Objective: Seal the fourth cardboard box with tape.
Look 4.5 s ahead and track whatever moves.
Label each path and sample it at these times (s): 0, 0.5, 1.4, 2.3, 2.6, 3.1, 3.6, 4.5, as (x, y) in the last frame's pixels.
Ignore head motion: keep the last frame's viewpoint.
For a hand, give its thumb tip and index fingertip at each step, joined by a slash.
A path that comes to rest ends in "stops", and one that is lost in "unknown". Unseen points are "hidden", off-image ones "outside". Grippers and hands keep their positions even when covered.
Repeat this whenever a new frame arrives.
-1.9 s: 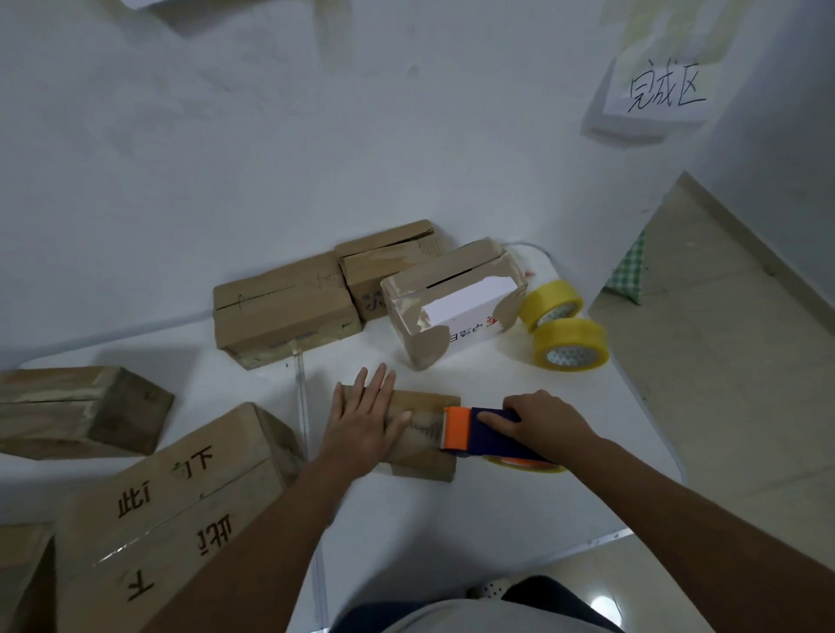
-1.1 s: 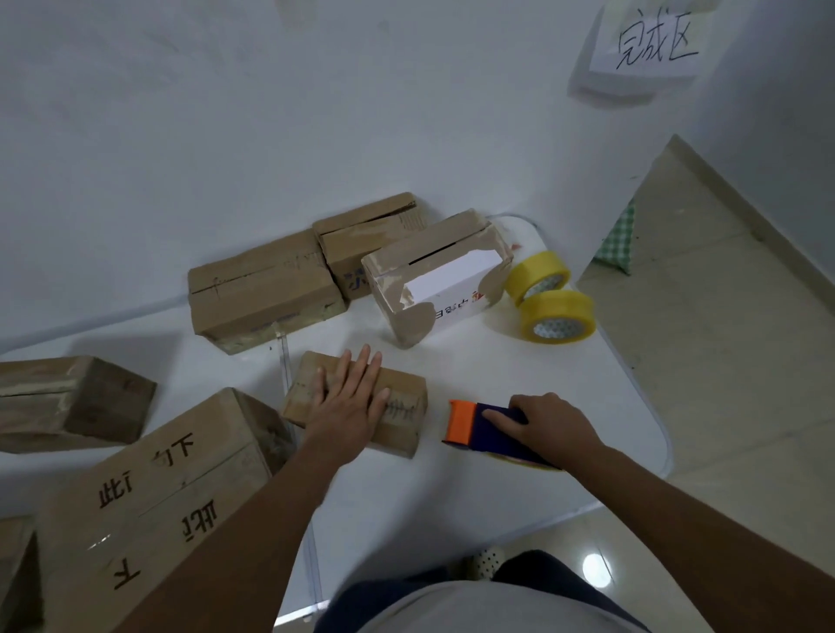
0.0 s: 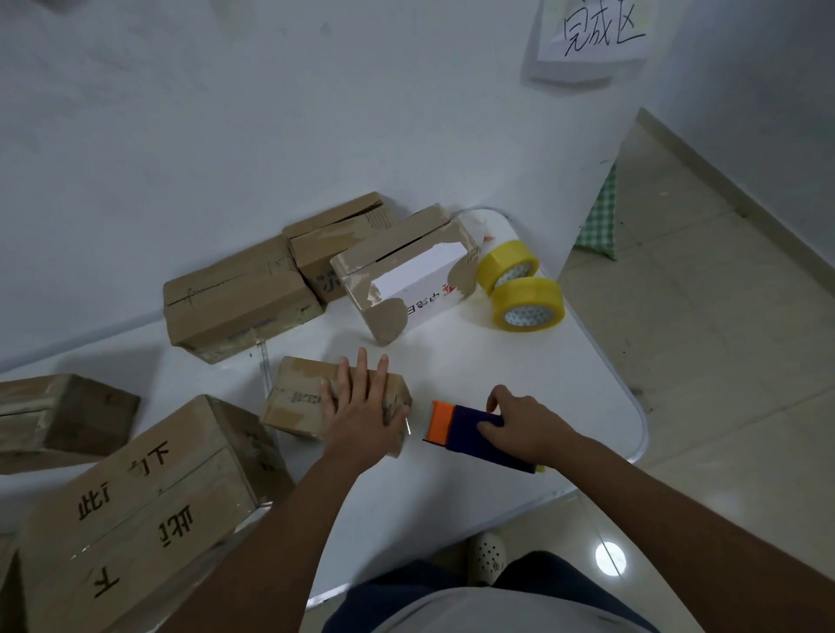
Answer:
small brown cardboard box: (337, 405) (335, 402) (336, 400) (345, 389) stops
orange and blue tape dispenser: (480, 435) (453, 432) (454, 395) (449, 397) (449, 396) (451, 403) (447, 424) (438, 428)
left hand: (405, 402)/(380, 354) (404, 399)/(383, 356) (373, 466)/(361, 394) (373, 460)/(364, 399) (372, 460)/(361, 395) (374, 442)/(367, 389) (385, 392)/(401, 399) (341, 410)/(353, 409)
right hand: (475, 420)/(491, 409) (444, 412)/(455, 414) (446, 422)/(423, 419) (444, 407)/(457, 407) (437, 408)/(433, 398) (467, 392)/(467, 404) (450, 396)/(462, 415) (424, 401)/(452, 407)

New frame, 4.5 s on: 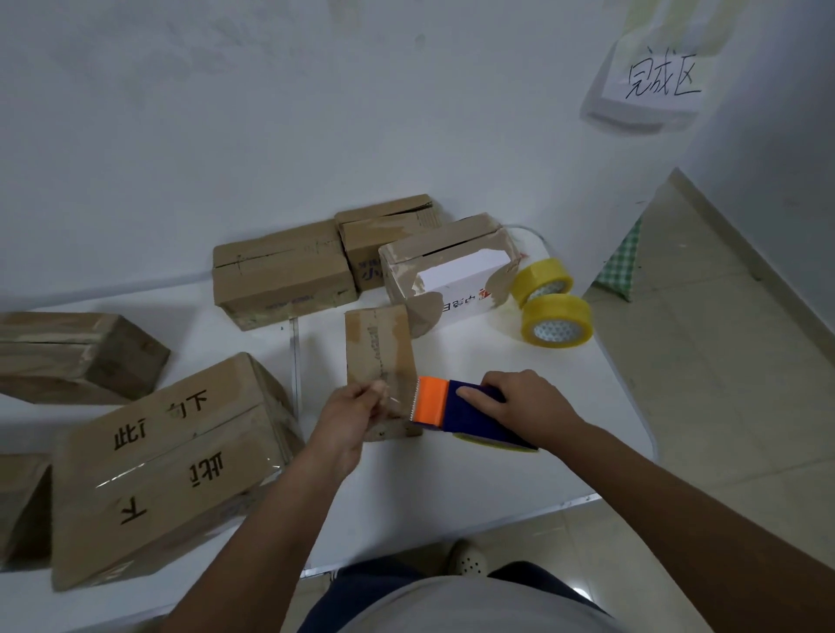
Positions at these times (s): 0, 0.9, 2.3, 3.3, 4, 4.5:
small brown cardboard box: (382, 369) (382, 369) (368, 362) stops
orange and blue tape dispenser: (474, 412) (485, 412) (446, 415) (443, 421) (445, 424) (476, 436)
left hand: (379, 385)/(390, 386) (318, 403)/(319, 410) (329, 392)/(308, 395) (331, 440)/(366, 400) (383, 402)/(405, 372) (389, 402)/(404, 382)
right hand: (463, 387)/(485, 399) (467, 391)/(496, 393) (427, 392)/(468, 409) (425, 394)/(463, 414) (428, 402)/(465, 416) (459, 411)/(497, 430)

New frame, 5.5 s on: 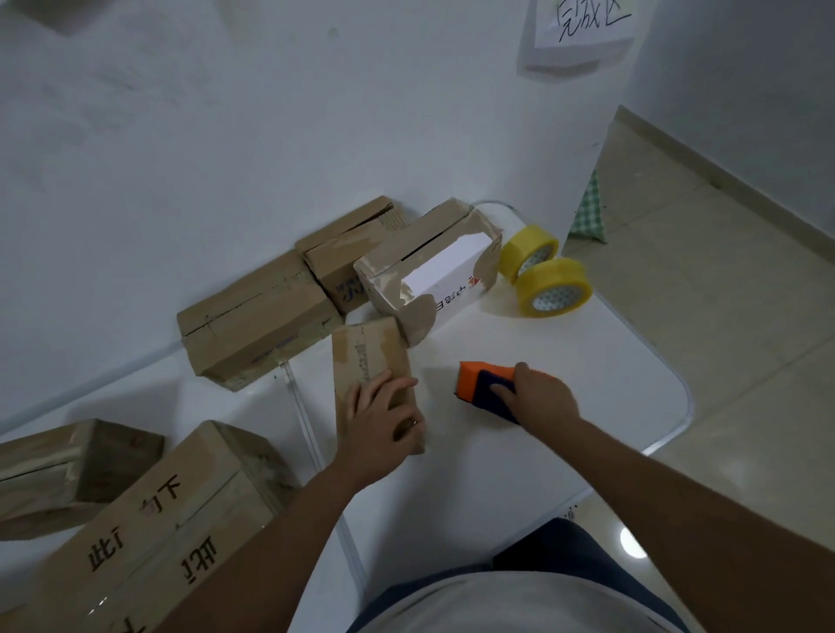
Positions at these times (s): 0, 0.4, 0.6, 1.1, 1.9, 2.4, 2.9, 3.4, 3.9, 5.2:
small brown cardboard box: (376, 385) (366, 389) (366, 391) (364, 392) (366, 389) (361, 389) (372, 404) (384, 401) (381, 401) (374, 400)
orange and blue tape dispenser: (506, 392) (489, 398) stops
left hand: (422, 422)/(419, 428) (415, 415)/(417, 424) (408, 406)/(409, 387) (410, 439)/(402, 395) (416, 442)/(400, 395) (409, 445)/(390, 385) (337, 389)/(337, 369) (314, 461)/(342, 456) (335, 457)/(343, 453) (328, 445)/(336, 395)
right hand: (496, 380)/(521, 381) (445, 402)/(440, 415) (439, 417)/(441, 428) (446, 419)/(444, 429) (426, 425)/(424, 416) (405, 432)/(420, 420) (408, 433)/(411, 421) (369, 471)/(367, 410) (362, 470)/(363, 414) (349, 448)/(348, 401)

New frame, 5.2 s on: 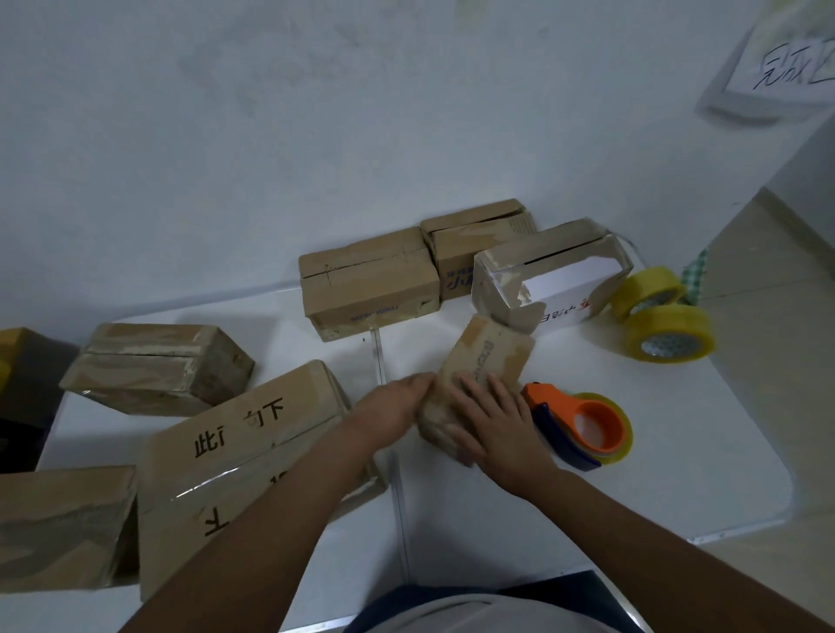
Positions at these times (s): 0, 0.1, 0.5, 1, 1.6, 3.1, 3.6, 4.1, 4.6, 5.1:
small brown cardboard box: (476, 386) (470, 383) (457, 383) (444, 377) (441, 378) (485, 381) stops
orange and blue tape dispenser: (578, 424) (578, 424) (578, 424) (580, 432) (577, 430) (562, 432) (565, 427) (558, 426) (574, 432) (569, 424)
left hand: (417, 415)/(434, 372) (400, 392)/(420, 344) (405, 389)/(458, 358) (475, 432)/(467, 373) (458, 438)/(460, 378) (506, 389)/(506, 389) (508, 401)/(509, 393) (493, 388)/(495, 386) (511, 374)/(515, 379) (515, 381)/(523, 389)
right hand: (453, 423)/(452, 380) (469, 394)/(469, 360) (510, 377)/(524, 347) (543, 417)/(540, 403) (568, 441)/(572, 419) (561, 401)/(564, 406) (572, 400)/(566, 402) (567, 398)/(560, 404) (580, 409)/(582, 421) (574, 407)/(583, 408)

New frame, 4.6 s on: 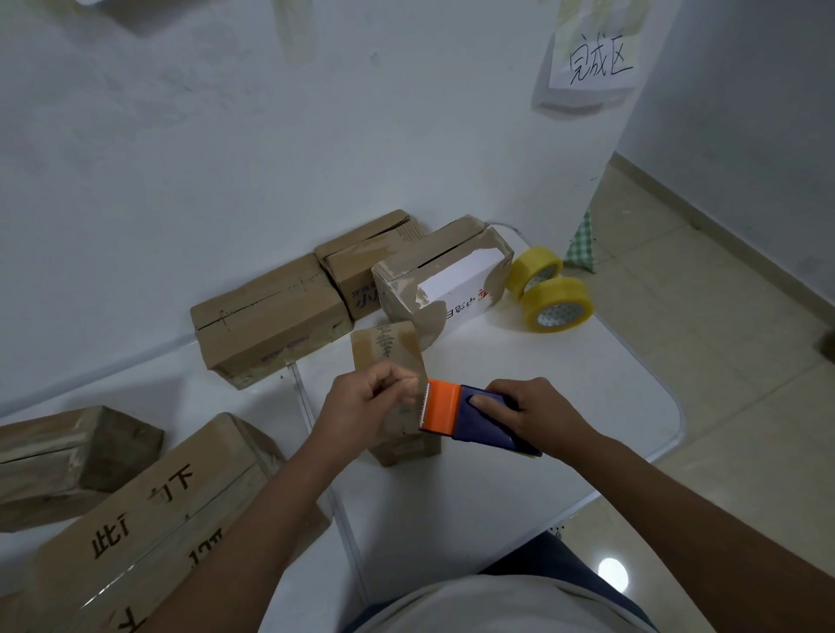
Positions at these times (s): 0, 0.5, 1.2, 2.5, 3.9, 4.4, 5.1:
orange and blue tape dispenser: (480, 418) (480, 410) (531, 424) (485, 400) (510, 417) (500, 426) (501, 419)
left hand: (409, 379)/(414, 383) (415, 385)/(423, 391) (412, 364)/(416, 375) (430, 367)/(432, 371) (358, 364)/(360, 376) (332, 432)/(337, 437) (342, 438)/(347, 443)
right hand: (475, 396)/(485, 406) (476, 394)/(488, 392) (524, 402)/(558, 423) (495, 358)/(514, 404) (480, 394)/(515, 410) (463, 410)/(513, 413) (463, 409)/(511, 407)

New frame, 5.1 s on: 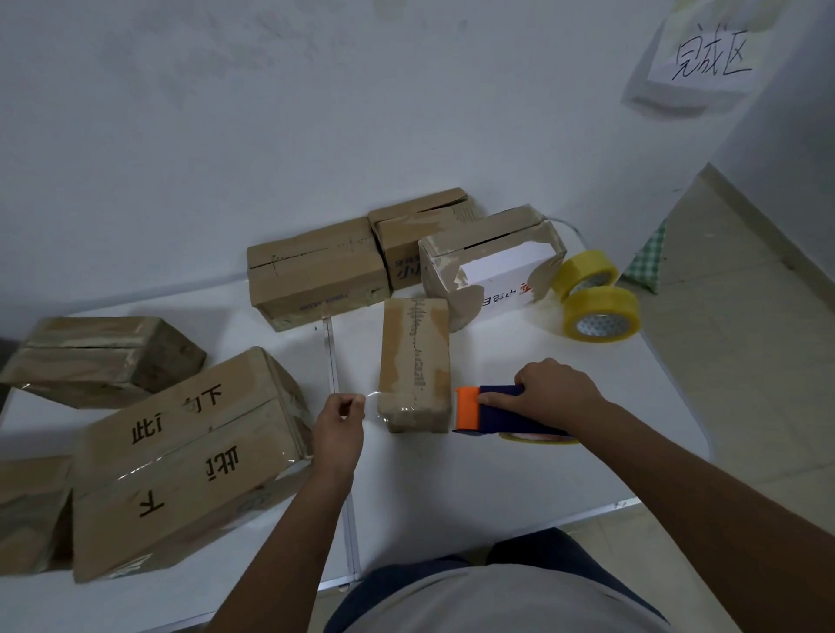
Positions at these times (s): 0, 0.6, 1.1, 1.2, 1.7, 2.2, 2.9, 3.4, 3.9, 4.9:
orange and blue tape dispenser: (513, 412) (504, 413) (502, 415) (500, 418) (500, 416) (533, 423) (559, 434) (538, 417) (565, 398) (507, 373)
left hand: (357, 394)/(361, 401) (387, 394)/(360, 404) (395, 435)/(418, 412) (406, 410)/(418, 402) (439, 382)/(443, 358) (449, 397)/(453, 374) (450, 406)/(447, 382) (450, 401)/(447, 375) (448, 398)/(444, 368) (432, 362)/(434, 338)
right hand: (477, 393)/(526, 403) (470, 394)/(521, 405) (472, 395)/(517, 409) (471, 397)/(515, 411) (473, 399)/(518, 412) (506, 408)/(547, 422) (538, 419)/(570, 425) (522, 401)/(555, 405) (536, 373)/(561, 380) (469, 384)/(452, 400)

